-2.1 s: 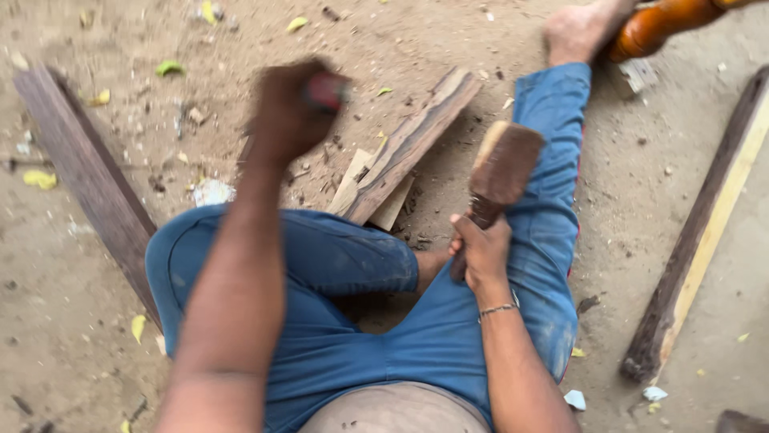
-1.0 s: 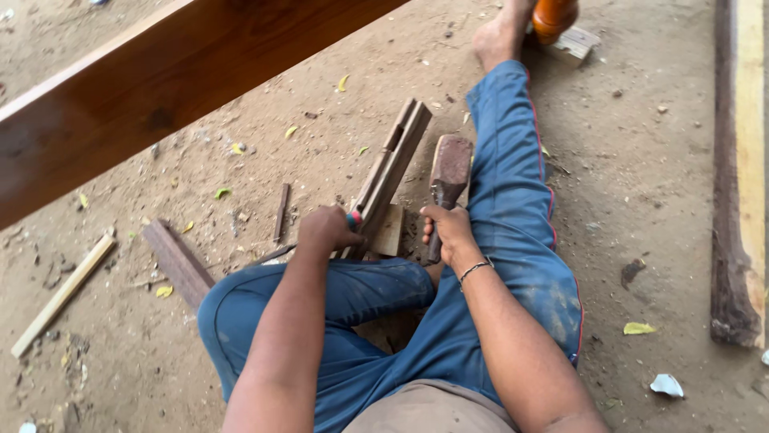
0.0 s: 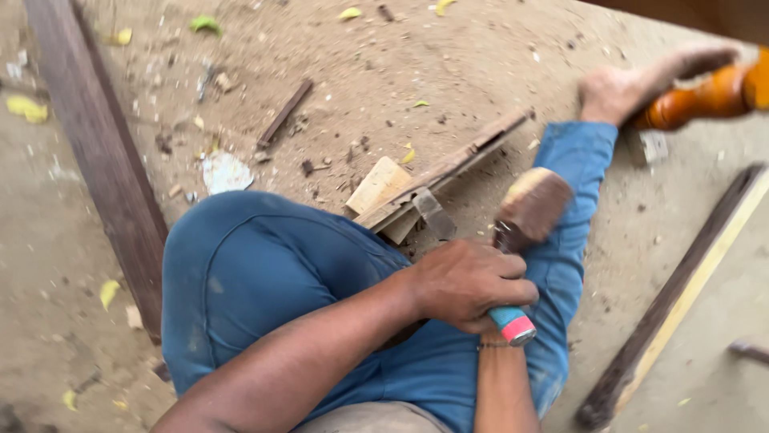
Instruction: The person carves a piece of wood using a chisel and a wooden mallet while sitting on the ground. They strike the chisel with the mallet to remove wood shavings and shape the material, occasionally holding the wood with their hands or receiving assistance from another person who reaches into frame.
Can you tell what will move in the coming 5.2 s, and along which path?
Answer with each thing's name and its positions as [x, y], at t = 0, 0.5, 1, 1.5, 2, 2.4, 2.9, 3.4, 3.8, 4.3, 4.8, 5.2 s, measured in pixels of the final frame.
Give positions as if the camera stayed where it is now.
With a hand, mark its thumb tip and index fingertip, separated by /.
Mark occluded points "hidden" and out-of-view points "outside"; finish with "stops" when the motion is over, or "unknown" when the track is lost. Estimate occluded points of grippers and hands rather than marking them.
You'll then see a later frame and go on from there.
wooden mallet: [526, 218] [612, 221] [747, 323] [751, 333] [754, 345] [567, 234] [631, 245] [582, 264] [650, 288] [685, 300] [693, 307] [694, 307]
chisel with teal and red handle: [471, 272] [469, 245] [473, 228] [473, 222] [465, 181] [444, 177] [466, 190] [440, 168] [460, 270] [455, 246] stops
left hand: [510, 322]/[521, 300] [511, 295]/[516, 265] [523, 266]/[518, 235] [527, 250]/[520, 224] [509, 202]/[508, 179] [502, 195]/[492, 176] [507, 211]/[512, 184] [492, 163]/[465, 165] [498, 305]/[512, 290] [512, 280]/[508, 257] stops
right hand: [488, 259]/[476, 250] [545, 254]/[551, 248] [646, 282]/[680, 280] [598, 232]/[642, 211] [588, 253]/[653, 228] [573, 262]/[653, 235] [558, 252]/[645, 207] [518, 283]/[577, 261] [553, 289]/[609, 278] [582, 289]/[643, 281] [591, 291]/[648, 289] [593, 292]/[657, 286]

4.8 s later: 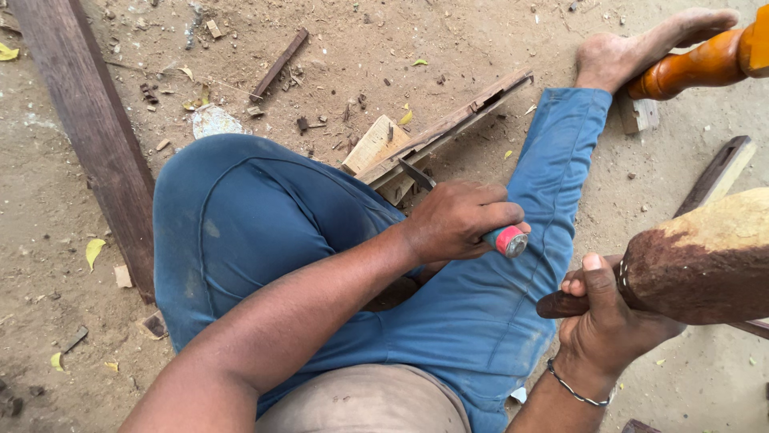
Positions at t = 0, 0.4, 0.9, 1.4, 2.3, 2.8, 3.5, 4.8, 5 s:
wooden mallet: [687, 267] [690, 267] [742, 346] outside [537, 199] [593, 206] [593, 218] [618, 213] [621, 212]
chisel with teal and red handle: [464, 210] [465, 210] [457, 178] [450, 163] [442, 162] [469, 185] [487, 204] [480, 194] [480, 193]
left hand: [520, 242]/[515, 222] [522, 241]/[516, 220] [510, 192]/[505, 168] [496, 168]/[489, 149] [495, 185]/[491, 156] [522, 209]/[510, 193] [518, 229]/[542, 222] [514, 210]/[537, 200] [514, 207]/[537, 196]
right hand: [594, 255]/[646, 253] [597, 255]/[654, 250] [655, 258]/[756, 247] [612, 239]/[686, 213] [577, 216]/[645, 186] [532, 227]/[581, 199] [542, 230]/[559, 222] [547, 227]/[575, 224] [546, 230]/[576, 225]

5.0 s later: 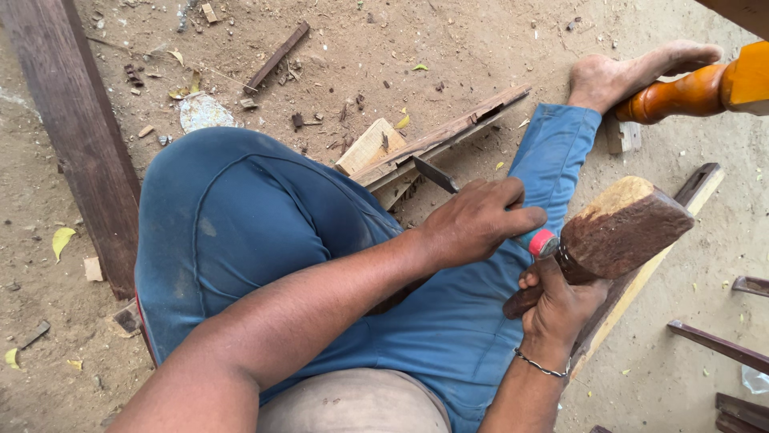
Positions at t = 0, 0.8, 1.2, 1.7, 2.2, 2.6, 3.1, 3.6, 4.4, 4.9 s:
wooden mallet: [613, 237] [736, 358] [616, 232] [741, 318] [570, 224] [518, 220] [498, 212] [499, 205] [498, 203] [675, 346]
chisel with teal and red handle: [483, 208] [484, 181] [476, 176] [472, 181] [479, 170] [491, 148] [506, 149] [459, 134] [428, 118] [470, 158]
left hand: [515, 224]/[540, 217] [507, 188]/[534, 161] [508, 186]/[528, 155] [493, 181]/[511, 152] [507, 186]/[521, 157] [520, 183]/[522, 161] [542, 178]/[542, 147] [515, 132]/[490, 130] [461, 61]/[434, 87] [521, 147]/[497, 143]
right hand: [542, 248]/[569, 245] [627, 275]/[691, 259] [596, 272]/[670, 248] [596, 274]/[680, 251] [545, 261]/[616, 238] [474, 247]/[481, 243] [461, 239]/[478, 227] [462, 233]/[479, 223] [461, 233]/[480, 221] [611, 291]/[651, 295]

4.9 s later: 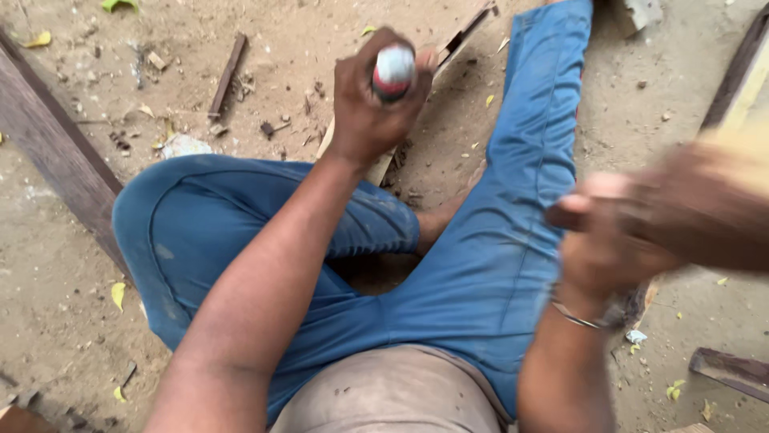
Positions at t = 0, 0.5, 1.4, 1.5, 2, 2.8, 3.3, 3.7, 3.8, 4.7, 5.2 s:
wooden mallet: [697, 214] [649, 172] [558, 94] [507, 87] [510, 148] [519, 125] [521, 115] [524, 117] [530, 109] [722, 180] [611, 118]
chisel with teal and red handle: [384, 91] [388, 85] [400, 99] [403, 84] [345, 40] [421, 154] [424, 152] [422, 150] [423, 145] [425, 129] [400, 91]
left hand: [429, 57]/[407, 64] [438, 58]/[417, 69] [442, 98]/[431, 89] [451, 106]/[435, 94] [386, 11]/[370, 26] [485, 180]/[472, 157] [493, 170]/[476, 148] [493, 168]/[476, 143] [493, 158]/[474, 137] [487, 141]/[480, 97] [457, 92]/[443, 70]
right hand: [601, 176]/[650, 164] [712, 220]/outside [498, 134]/[579, 65] [508, 153]/[580, 79] [466, 188]/[501, 158] [486, 165]/[485, 160] [473, 171]/[484, 158] [477, 171]/[483, 164] [477, 174]/[483, 168] [718, 146]/[721, 162] [576, 124]/[603, 101]

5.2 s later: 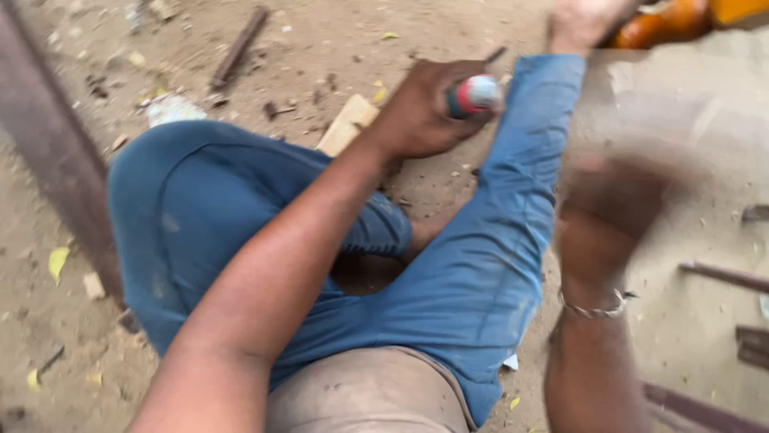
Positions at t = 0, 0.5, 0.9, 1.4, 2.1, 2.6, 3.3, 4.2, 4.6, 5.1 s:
wooden mallet: [631, 174] [534, 131] [529, 120] [583, 199] [601, 188] [593, 189] [709, 237] [694, 241] [686, 239] [702, 255]
chisel with teal and red handle: [442, 106] [446, 103] [441, 106] [447, 107] [462, 170] [462, 160] [461, 155] [462, 167] [460, 164] [458, 156]
left hand: [498, 120]/[488, 97] [497, 122]/[488, 97] [491, 126]/[495, 101] [499, 97]/[486, 91] [513, 203]/[516, 176] [519, 186]/[516, 163] [524, 174]/[519, 143] [518, 194]/[518, 167] [519, 191]/[516, 166] [519, 183]/[519, 144]
right hand: [599, 173]/[627, 159] [569, 177]/[593, 159] [525, 156]/[601, 97] [513, 213]/[537, 207] [524, 202]/[552, 191] [517, 210]/[549, 195] [623, 210]/[667, 208] [617, 214]/[649, 227] [607, 216]/[623, 234] [623, 219]/[688, 224]

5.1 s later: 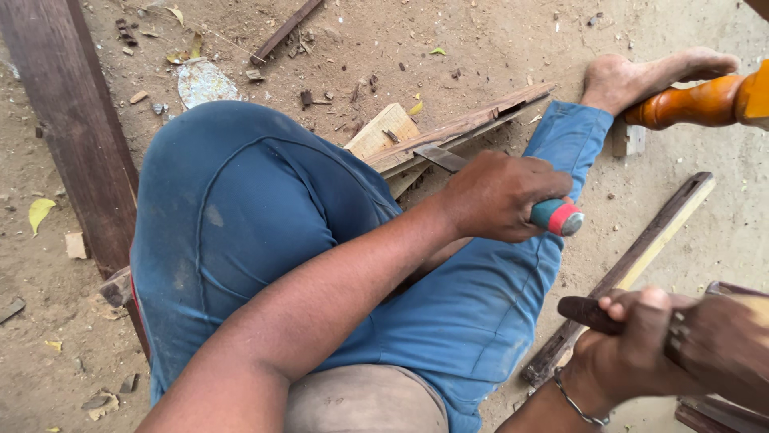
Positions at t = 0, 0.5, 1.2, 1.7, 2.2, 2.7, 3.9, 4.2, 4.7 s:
wooden mallet: [719, 343] [699, 326] [610, 210] [645, 233] [710, 282] [590, 263] [696, 366] [701, 373] [608, 237]
chisel with teal and red handle: [499, 189] [504, 181] [509, 150] [487, 154] [517, 154] [478, 146] [520, 164] [521, 164] [472, 157]
left hand: [553, 230]/[566, 195] [557, 208]/[564, 179] [551, 182]/[546, 156] [532, 174]/[515, 156] [542, 196]/[539, 170] [528, 96]/[509, 112] [566, 185]/[536, 172] [564, 187]/[534, 173] [520, 176]/[507, 165]
right hand: [651, 291]/[707, 309] [613, 270]/[703, 278] [590, 243]/[666, 224] [598, 242]/[678, 215] [589, 232]/[639, 218] [536, 263]/[569, 257] [638, 329]/[685, 340] [654, 335]/[665, 347] [594, 260]/[672, 243]

